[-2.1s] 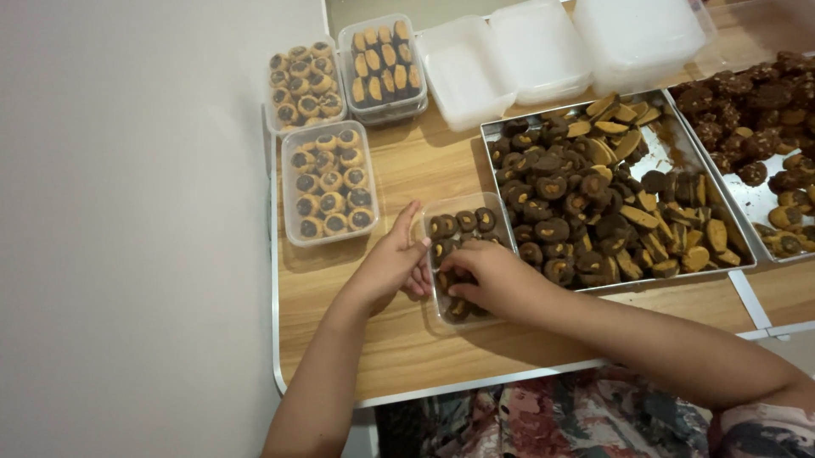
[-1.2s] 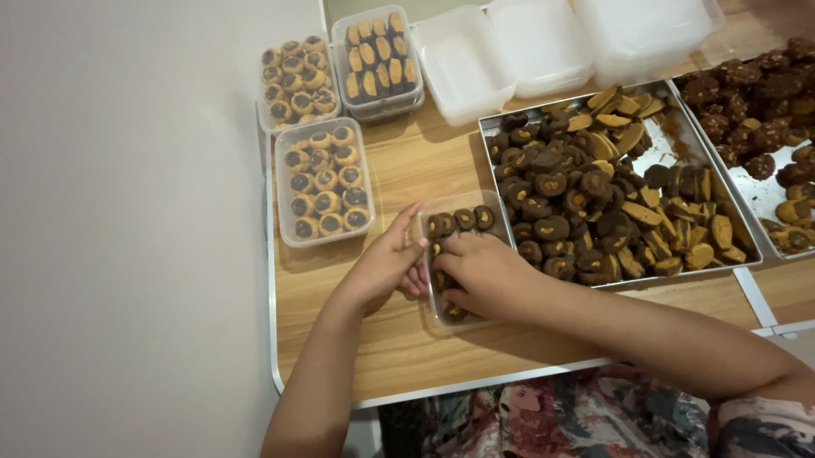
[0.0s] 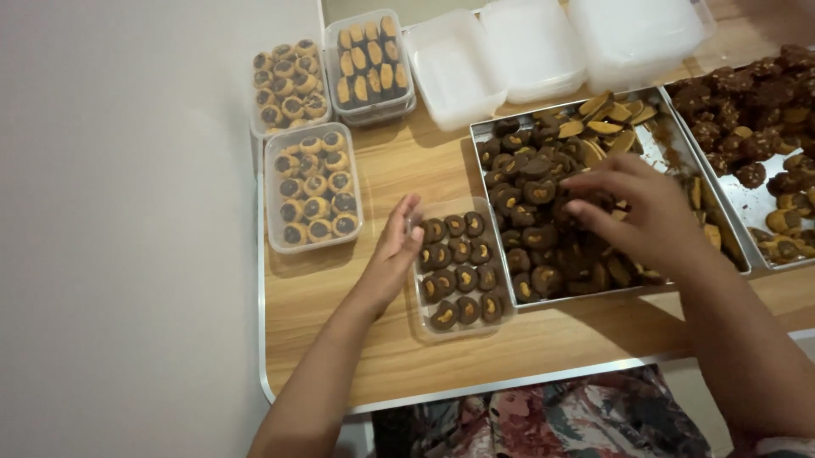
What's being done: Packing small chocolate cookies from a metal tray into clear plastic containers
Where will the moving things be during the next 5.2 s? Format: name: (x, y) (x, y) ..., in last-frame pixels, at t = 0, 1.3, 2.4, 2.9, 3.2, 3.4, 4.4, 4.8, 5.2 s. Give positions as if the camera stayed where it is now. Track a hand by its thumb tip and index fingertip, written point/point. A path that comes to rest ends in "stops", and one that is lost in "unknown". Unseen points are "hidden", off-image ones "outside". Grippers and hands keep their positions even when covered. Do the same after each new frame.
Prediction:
clear plastic container of chocolate cookies: (458, 271) (461, 270) (459, 300) (447, 317) (436, 299) (437, 286) (439, 275) stops
round chocolate cookie with nut: hidden (584, 198) (586, 194) (589, 194) (588, 196) (588, 195) (522, 270) (474, 264) (472, 266)
left hand: (419, 227)/(411, 193) (404, 212)/(419, 195) (426, 235)/(425, 238) (388, 279)/(391, 287) (366, 298)/(370, 295) (369, 291)/(371, 290) (375, 274)/(374, 257) stops
right hand: (571, 209)/(564, 183) (586, 220)/(576, 177) (588, 205)/(590, 180) (592, 201)/(591, 185) (591, 202)/(589, 186) (591, 204)/(589, 185) (516, 272)/(516, 264) (484, 292)/(479, 271) (490, 288)/(479, 274)

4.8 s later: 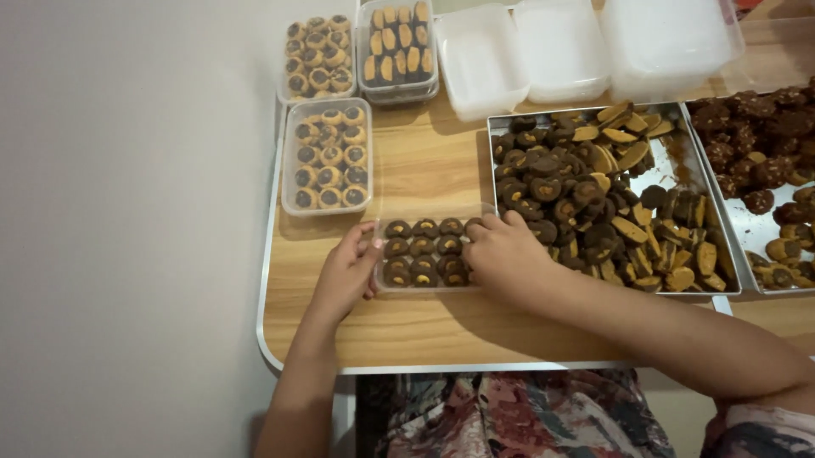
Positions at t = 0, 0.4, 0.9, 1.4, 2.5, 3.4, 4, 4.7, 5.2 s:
round chocolate cookie with nut: hidden hidden hidden hidden hidden (588, 198) (470, 264) (472, 272) (475, 271)
right hand: (479, 275)/(476, 255) (484, 272)/(476, 257) (506, 239)/(502, 227) (593, 192)/(588, 175) (586, 210)/(581, 163) (587, 217)/(579, 183) (487, 276)/(470, 262) (480, 283)/(470, 273) (482, 280)/(475, 273)

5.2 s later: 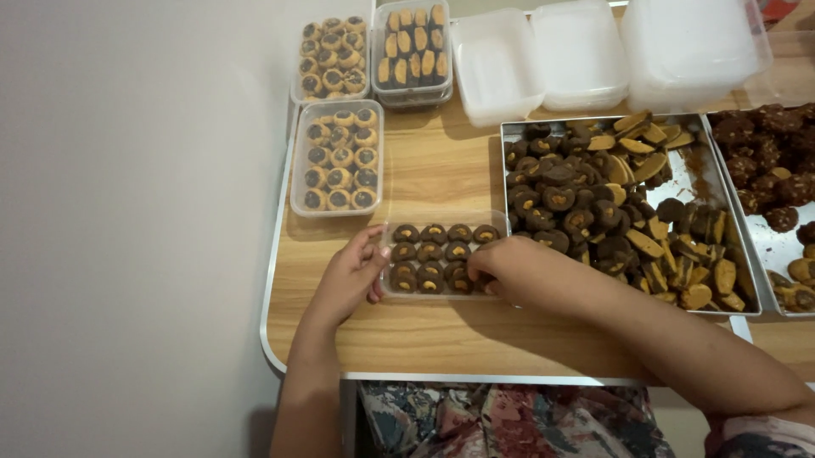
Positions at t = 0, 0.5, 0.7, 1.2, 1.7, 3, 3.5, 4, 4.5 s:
right hand: (490, 289)/(483, 282) (492, 285)/(487, 280) (493, 287)/(487, 280) (467, 285)/(457, 288) (502, 269)/(490, 276) (559, 193)/(533, 179) (574, 264)/(572, 254) (552, 298)/(557, 277) (553, 297)/(556, 280)

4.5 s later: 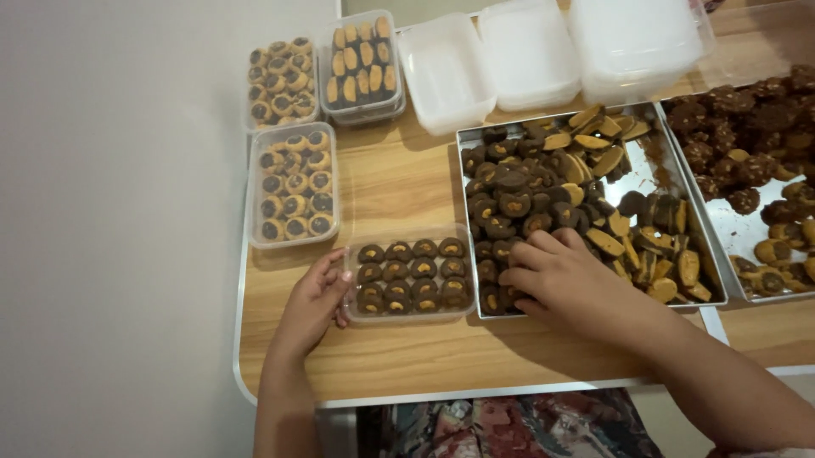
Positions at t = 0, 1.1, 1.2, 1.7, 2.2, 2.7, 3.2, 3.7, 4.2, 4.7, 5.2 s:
round chocolate cookie with nut: hidden (552, 213) (556, 212) (561, 206) (538, 220) (513, 219) (449, 250) (386, 264) (370, 254) stops
right hand: (519, 304)/(520, 286) (550, 225)/(550, 196) (552, 224)/(552, 195) (549, 220)/(569, 194) (541, 228)/(551, 217) (518, 231)/(517, 208) (461, 259)/(459, 236) (396, 275)/(390, 261) (376, 259)/(371, 249) (370, 259)/(369, 246) (379, 254)/(374, 240)

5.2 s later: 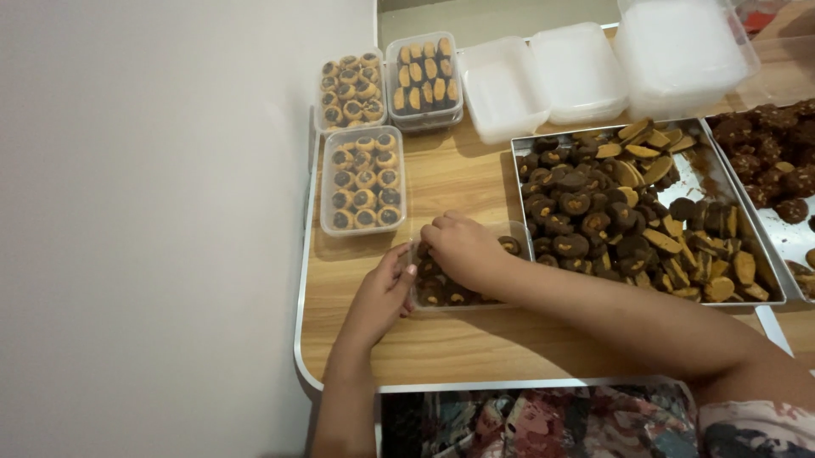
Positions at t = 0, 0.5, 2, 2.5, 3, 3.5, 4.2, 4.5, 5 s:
left hand: (412, 265)/(414, 244) (413, 266)/(412, 246) (424, 250)/(429, 236) (432, 246)/(441, 234) (426, 246)/(436, 234) (420, 246)/(431, 235) stops
right hand: (436, 252)/(432, 238) (462, 237)/(462, 227) (617, 237)/(622, 201) (604, 234)/(612, 206) (592, 248)/(602, 222) (594, 241)/(602, 216) (596, 245)/(605, 219) (605, 235)/(613, 207) (576, 268)/(572, 229)

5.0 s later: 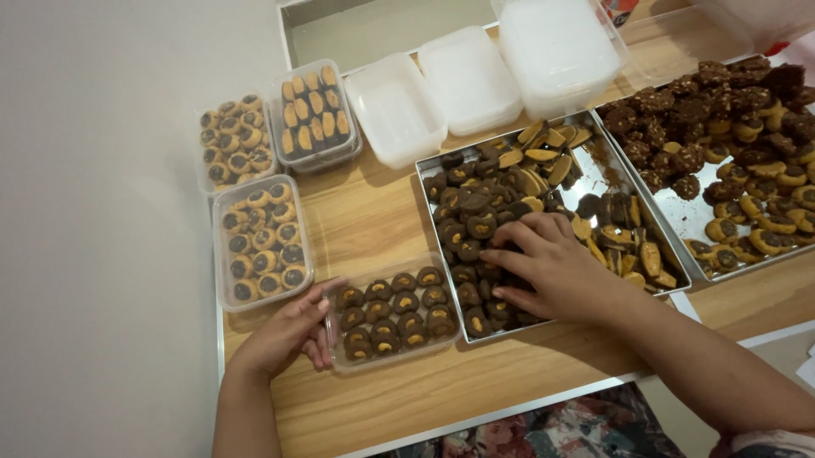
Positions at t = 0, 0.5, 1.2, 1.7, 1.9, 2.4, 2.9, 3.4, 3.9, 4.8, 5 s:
round chocolate cookie with nut: hidden hidden (502, 278) (507, 271) (514, 269) (521, 268) (569, 246) (565, 237) (509, 269) (376, 291) (375, 292)
right hand: (497, 294)/(485, 254) (503, 287)/(490, 257) (503, 296)/(493, 268) (510, 289)/(503, 259) (519, 291)/(505, 253) (522, 291)/(510, 255) (586, 265)/(546, 231) (588, 252)/(546, 223) (523, 288)/(499, 254) (394, 294)/(379, 280) (391, 295)/(375, 280)

